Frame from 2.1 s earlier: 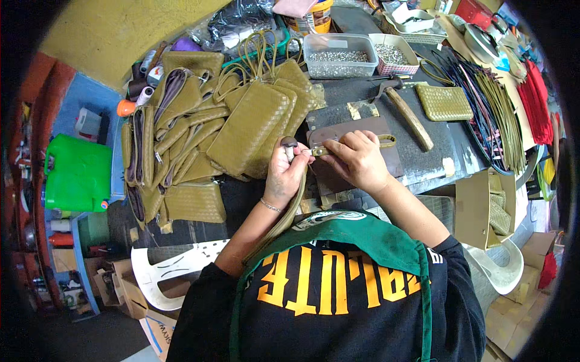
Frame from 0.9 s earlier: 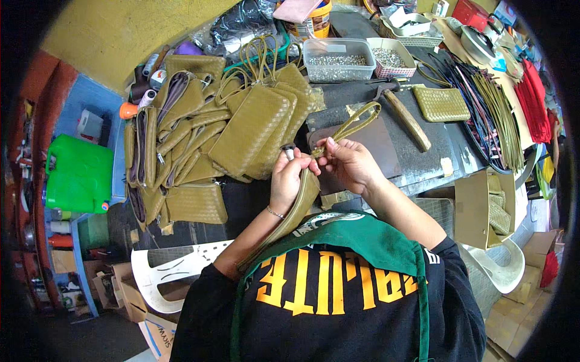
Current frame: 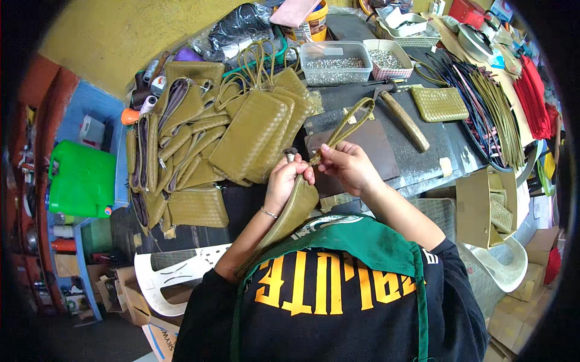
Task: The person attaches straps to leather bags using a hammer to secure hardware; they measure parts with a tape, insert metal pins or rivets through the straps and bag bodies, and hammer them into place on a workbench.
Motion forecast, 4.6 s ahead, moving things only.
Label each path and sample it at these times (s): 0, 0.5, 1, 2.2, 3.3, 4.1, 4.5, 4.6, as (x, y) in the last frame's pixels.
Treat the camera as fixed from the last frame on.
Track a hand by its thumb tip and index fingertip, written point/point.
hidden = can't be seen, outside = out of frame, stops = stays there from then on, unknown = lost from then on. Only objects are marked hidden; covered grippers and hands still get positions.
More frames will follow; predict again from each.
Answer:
wooden-handled hammer: (401, 115) (401, 115) (401, 115) (422, 81) (393, 110) (397, 119) stops
metal rivet punch: (291, 155) (298, 157) (315, 154) (329, 160) (304, 164) (291, 160) stops
olive leather wristlet pouch: (290, 215) (283, 224) (291, 221) (300, 219) (295, 223) (291, 229) stops
left hand: (301, 164)/(298, 161) (309, 166)/(303, 166) (322, 159)/(323, 155) (335, 172)/(329, 160) (316, 175)/(307, 172) (310, 159)/(302, 163) (312, 161)/(302, 165) (314, 163)/(304, 166)
right hand: (325, 145)/(320, 153) (345, 139)/(346, 139) (362, 145)/(379, 129) (417, 93)/(418, 90) (396, 119)/(395, 99) (327, 161)/(330, 152) (338, 167)/(332, 155) (343, 169)/(333, 156)

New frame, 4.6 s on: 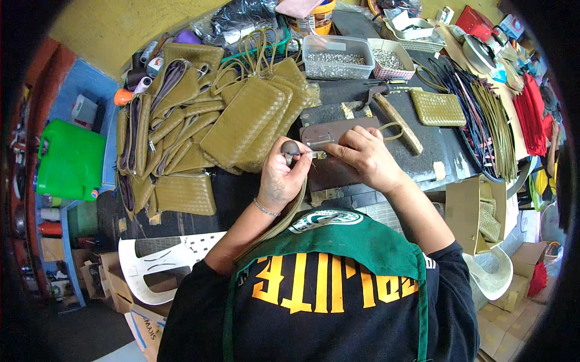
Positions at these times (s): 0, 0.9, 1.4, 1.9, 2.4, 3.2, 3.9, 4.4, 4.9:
metal rivet punch: (289, 151) (324, 152) (270, 116) (233, 94) (254, 120) (291, 168) (290, 163) (289, 176) (302, 167)
olive leather wristlet pouch: (283, 222) (290, 232) (451, 187) hidden hidden hidden hidden hidden hidden
olive leather wristlet pouch: (242, 120) (242, 120) (242, 120) (253, 116) (294, 176) (279, 201) (260, 199) (252, 211) (253, 203)
left hand: (309, 154)/(299, 156) (344, 160)/(337, 159) (235, 96)/(220, 100) (251, 99)/(240, 98) (278, 177)/(283, 173) (309, 194)/(289, 177) (287, 176)/(279, 166) (285, 188)/(286, 179) (299, 177)/(289, 171)
right hand: (338, 162)/(329, 148) (337, 189)/(335, 162) (499, 203)/(495, 199) (504, 176)/(508, 176) (341, 170)/(332, 155) (363, 154)/(350, 145) (355, 159)/(345, 152) (355, 158)/(347, 151) (342, 160)/(332, 149)

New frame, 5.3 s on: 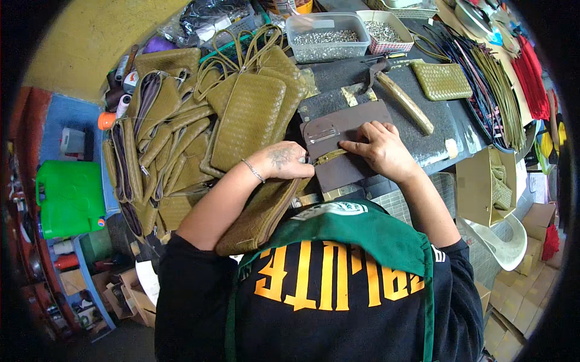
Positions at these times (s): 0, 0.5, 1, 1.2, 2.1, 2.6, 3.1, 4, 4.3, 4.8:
wooden-handled hammer: (401, 99) (401, 99) (401, 99) (401, 99) (401, 99) (392, 87) (415, 132) (376, 160) (440, 94) (428, 83)
metal rivet punch: (306, 160) (320, 153) (318, 149) (312, 134) (324, 149) (326, 148) (324, 149) stops
olive leather wristlet pouch: (260, 214) (277, 209) (278, 211) (279, 210) (277, 213) (284, 213) (284, 213) (288, 214) (287, 214) (283, 216)
left hand: (309, 174)/(291, 167) (322, 164)/(316, 158) (318, 163)/(318, 155) (318, 144)/(321, 141) (328, 160)/(327, 152) (330, 159)/(328, 152) (329, 161)/(329, 150) (334, 163)/(332, 149) (332, 164)/(329, 150) (327, 165)/(326, 152)
right hand: (364, 151)/(346, 144) (353, 162)/(337, 148) (347, 163)/(336, 160) (347, 164)/(336, 160) (348, 163)/(336, 159) (398, 107)/(405, 86) (420, 160)/(425, 121) (387, 186)/(384, 142) (444, 151)/(441, 111) (430, 115)/(435, 75)

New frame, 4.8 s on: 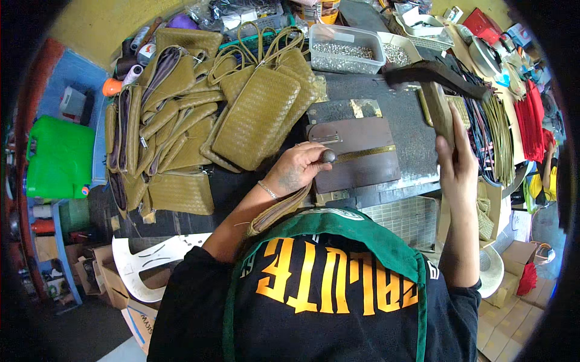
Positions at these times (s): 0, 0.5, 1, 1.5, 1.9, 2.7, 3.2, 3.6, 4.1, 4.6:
wooden-handled hammer: (439, 110) (412, 137) stops
metal rivet punch: (327, 157) (321, 150) (303, 159) (302, 153) (304, 154) (315, 169) (325, 176) (319, 158) (341, 114) (326, 127)
olive leather wristlet pouch: (276, 210) (274, 209) (268, 219) (267, 225) (266, 229) (269, 235) (275, 231) (276, 232) (395, 174) (486, 99)
left hand: (329, 168)/(331, 156) (325, 161)/(326, 156) (314, 174)/(306, 168) (316, 167)/(312, 164) (318, 170)/(314, 165) (332, 182)/(326, 174) (337, 187)/(327, 180) (340, 174)/(330, 167) (345, 125)/(366, 119) (351, 144)/(336, 140)
right hand: (434, 139)/(446, 105) (371, 152)/(367, 134) (345, 163)/(343, 155) (349, 158)/(347, 151) (351, 152)/(352, 146) (345, 166)/(336, 174) (341, 173)/(334, 171) (374, 113)/(370, 114) unknown

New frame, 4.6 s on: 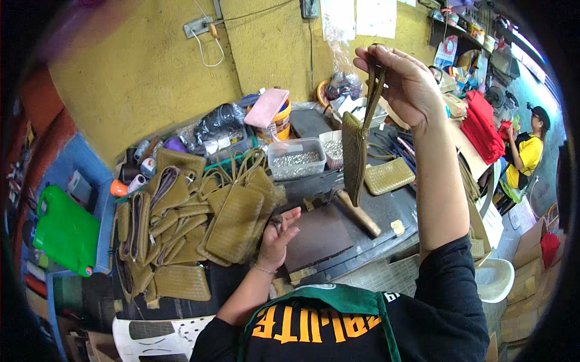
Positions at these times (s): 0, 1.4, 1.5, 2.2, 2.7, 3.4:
metal rivet punch: (277, 222) (389, 176) (389, 177) (389, 189) (302, 206) (232, 193)
olive leather wristlet pouch: (354, 158) (412, 209) (412, 210) (412, 228) (460, 229) hidden
left hand: (297, 229)/(287, 229) (407, 188)/(404, 179) (407, 189)/(404, 180) (406, 198)/(403, 194) (321, 206)/(320, 201) (239, 199)/(229, 200)
right hand: (379, 48)/(366, 50) (463, 100)/(455, 99) (463, 101)/(455, 100) (426, 201)/(418, 182) (476, 224)/(475, 223) (393, 219)/(395, 211)

